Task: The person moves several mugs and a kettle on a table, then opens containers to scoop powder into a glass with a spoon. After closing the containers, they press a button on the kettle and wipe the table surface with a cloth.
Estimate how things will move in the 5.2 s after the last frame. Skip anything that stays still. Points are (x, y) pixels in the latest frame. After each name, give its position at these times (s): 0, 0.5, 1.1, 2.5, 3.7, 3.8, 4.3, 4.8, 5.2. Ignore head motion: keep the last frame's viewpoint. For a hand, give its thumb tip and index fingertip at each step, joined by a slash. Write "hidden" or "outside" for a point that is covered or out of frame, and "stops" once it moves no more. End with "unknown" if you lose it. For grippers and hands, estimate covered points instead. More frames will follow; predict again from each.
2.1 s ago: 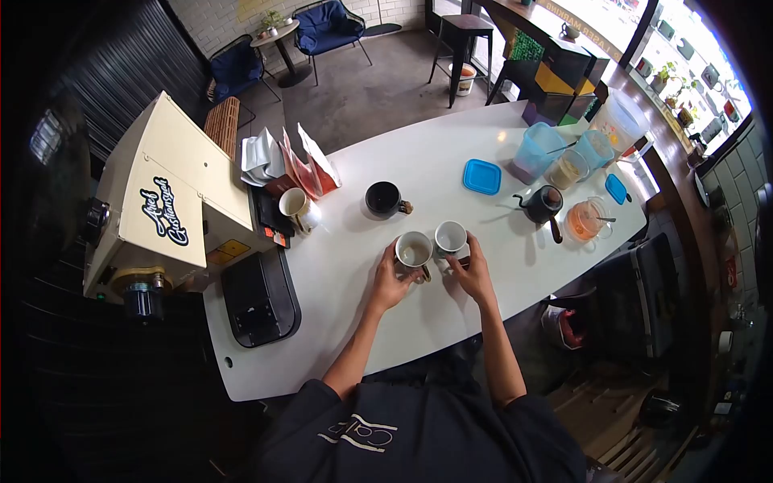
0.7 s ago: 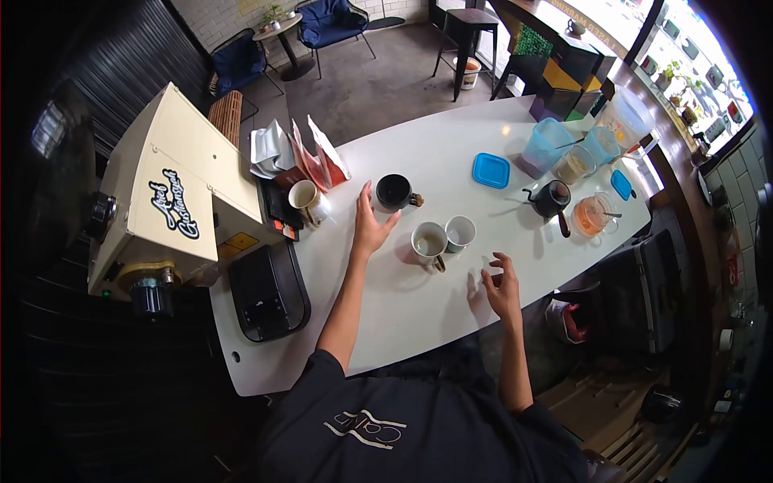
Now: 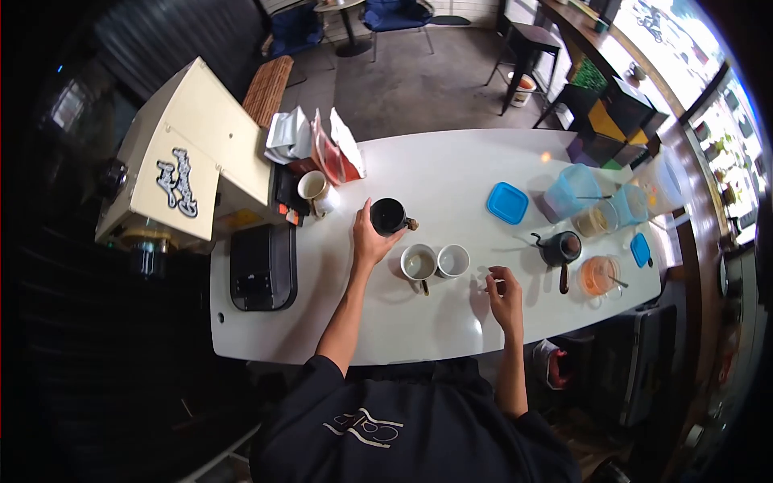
black mug: (388, 216) (351, 275) (360, 287) (384, 274) stops
cream mug with gold handle: (316, 191) (316, 191) (316, 191) (316, 191) (316, 229) (316, 239) (320, 277) (306, 286) (302, 285)
left hand: (402, 227)/(368, 195) (368, 280)/(331, 260) (377, 302)/(343, 260) (368, 293)/(349, 239) (324, 246)/(330, 249) (323, 258)/(330, 260) (324, 297)/(329, 294) (309, 306)/(314, 304) (304, 306)/(308, 301)
right hand: (488, 275)/(490, 267) (465, 271)/(465, 252) (455, 284)/(461, 247) (460, 286)/(475, 262) (463, 277)/(476, 255) (461, 276)/(475, 252) (476, 273)/(479, 234) (420, 246)/(422, 223) (378, 297)/(373, 249)

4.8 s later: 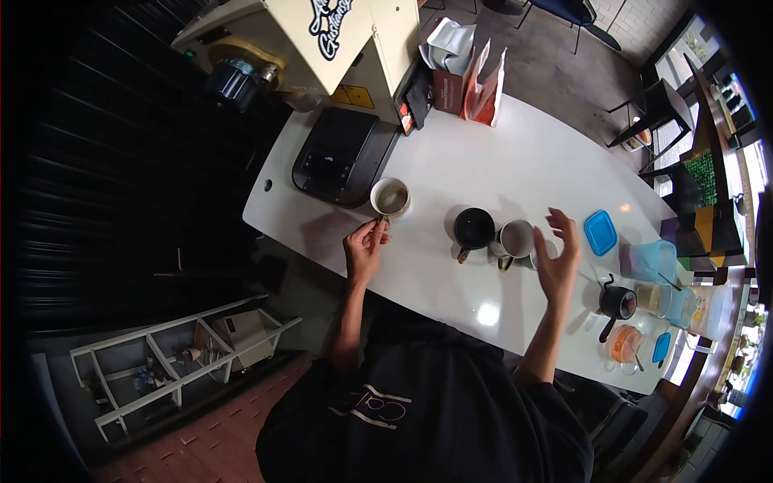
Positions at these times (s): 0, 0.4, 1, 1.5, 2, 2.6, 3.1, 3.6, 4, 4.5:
white mug with gold handle: (515, 240) (515, 240) (515, 240) (515, 240) (515, 240) (515, 240) (515, 240) (511, 236) (515, 211) (445, 130)
black mug: (473, 229) (473, 229) (469, 229) (448, 199) (420, 159) (404, 149) stops
cream mug with gold handle: (390, 198) (386, 195) (386, 195) (387, 195) (386, 190) (386, 185) (386, 183) (382, 181) stops
left hand: (382, 220)/(386, 220) (376, 217)/(381, 214) (381, 220)/(380, 219) (379, 220)/(380, 218) (374, 213)/(374, 210) (374, 208)/(375, 206) (376, 205)/(375, 203) (373, 212)/(350, 171) (388, 207)/(365, 162) (389, 194)/(370, 157)
right hand: (536, 227)/(550, 208) (461, 250)/(484, 201) (463, 242)/(482, 207) (443, 211)/(457, 180) (415, 174)/(429, 143) (398, 166)/(413, 127) (403, 159)/(426, 131) (497, 241)/(526, 218) (501, 219)/(527, 196) (438, 136)/(454, 109)

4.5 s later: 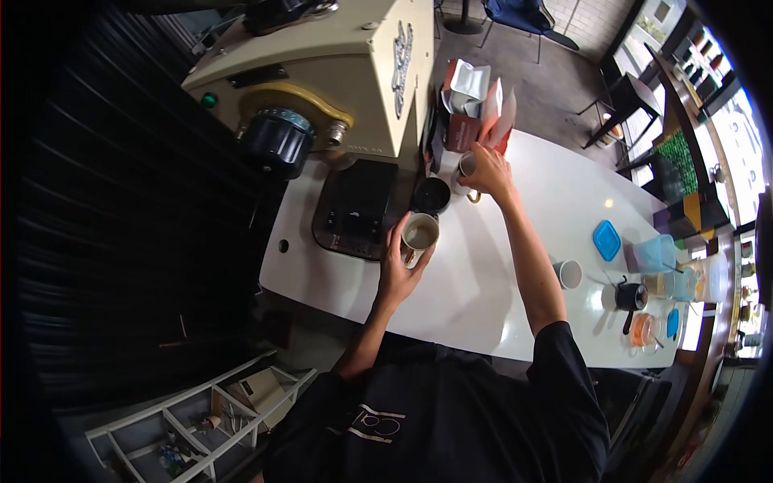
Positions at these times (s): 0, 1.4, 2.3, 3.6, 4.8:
white mug with gold handle: (466, 173) (451, 163) stops
teal cup with white inside: (568, 274) (557, 252) (480, 162) stops
black gooseneck kettle: (630, 296) (630, 296) (630, 296) (628, 298) (591, 293)
left hand: (433, 245)/(410, 211) (434, 243)/(410, 210) (438, 242)/(414, 212) (486, 313)/(482, 296) (472, 289)/(470, 275)
right hand: (462, 180)/(473, 151) (549, 255)/(566, 237) (475, 170)/(491, 147) (623, 313)/(647, 296) (587, 320)/(611, 290)

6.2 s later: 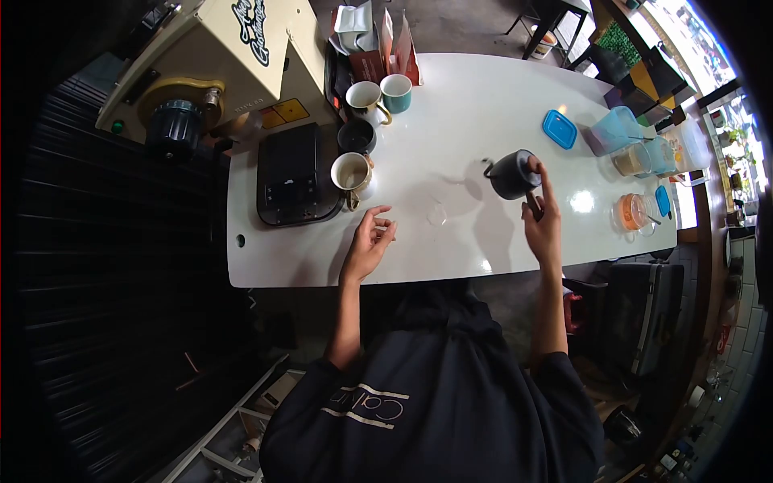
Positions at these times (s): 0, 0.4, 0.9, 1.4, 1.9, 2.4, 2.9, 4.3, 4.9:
black gooseneck kettle: (515, 175) (547, 139) (554, 132) (584, 185) (615, 197) stops
glass server with orange drink: (632, 213) (632, 213) (632, 213) (632, 213) (632, 213) (632, 213) (632, 213) (670, 240) (725, 306)
left hand: (396, 224)/(390, 205) (407, 221)/(404, 205) (417, 212)/(416, 197) (446, 204)/(449, 192) (519, 235)/(524, 226) (597, 301)/(598, 296) (641, 331)/(643, 321) (651, 248)/(647, 229) (683, 274)/(682, 271)
right hand: (530, 203)/(544, 159) (549, 164)/(560, 124) (556, 161)/(564, 118) (582, 201)/(608, 183) (606, 208)/(631, 197) (608, 302)/(619, 291) (637, 335)/(635, 333) (676, 257)/(670, 262) (722, 321)/(717, 321)

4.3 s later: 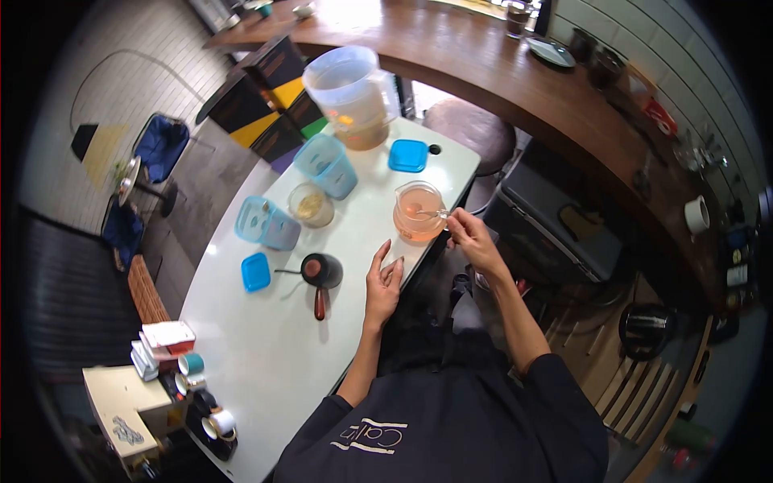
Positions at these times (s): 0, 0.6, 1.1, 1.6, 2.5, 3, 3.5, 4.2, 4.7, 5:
glass server with orange drink: (419, 213) (606, 131) (620, 125) (614, 121) stops
large translucent plastic pitcher: (350, 98) (350, 98) (350, 98) (350, 98) (350, 96) (388, 51) (495, 18) (512, 25) stops
left hand: (401, 260)/(388, 239) (492, 202)/(494, 193) (501, 180)/(502, 175) (470, 180)/(467, 173) (344, 241)/(335, 232) (365, 208)/(360, 198) (397, 185)/(395, 176) (384, 188)/(380, 179) (331, 207)/(284, 213) (327, 192)/(285, 206)
right hand: (448, 215)/(449, 229) (626, 149)/(617, 160) (634, 140)/(626, 147) (636, 119)/(638, 119) (357, 80)/(364, 91) (421, 12)/(435, 38) outside/(537, 12) outside/(548, 12) (343, 166)/(317, 115) (333, 177)/(315, 131)

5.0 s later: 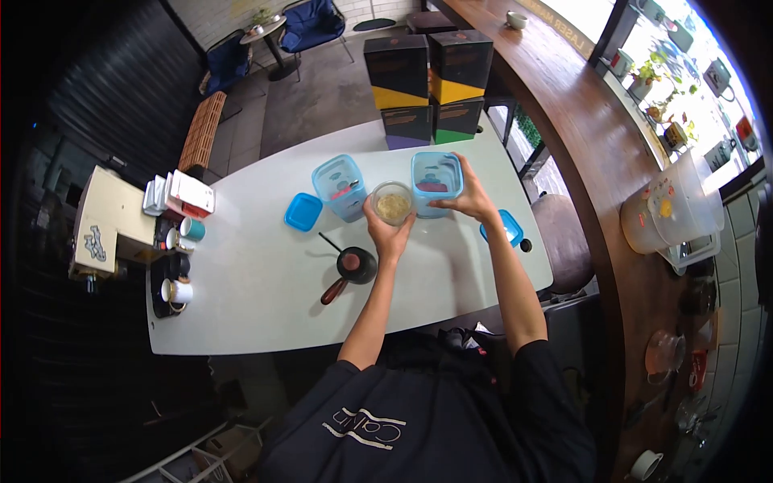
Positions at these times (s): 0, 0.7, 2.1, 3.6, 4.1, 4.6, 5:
light blue plastic container: (436, 182) (660, 262) (661, 224) (692, 288) (682, 289) stops
clear round jar of yellowish powder: (391, 204) (553, 193) (619, 190) (660, 258) stops
light blue plastic container: (339, 187) (339, 187) (339, 187) (339, 187) (339, 187) (352, 183) (517, 146)
left hand: (417, 208)/(373, 189) (570, 219)/(555, 165) (638, 215)/(627, 165) (648, 276)/(645, 218) (345, 252)/(333, 229) (293, 230)/(277, 216) (326, 215)/(307, 188)
right hand: (432, 203)/(450, 148) (647, 259)/(685, 262) (653, 226)/(685, 218) (689, 283)/(711, 312) (384, 213)/(393, 161) (348, 201)/(354, 152) (499, 152)/(546, 133)

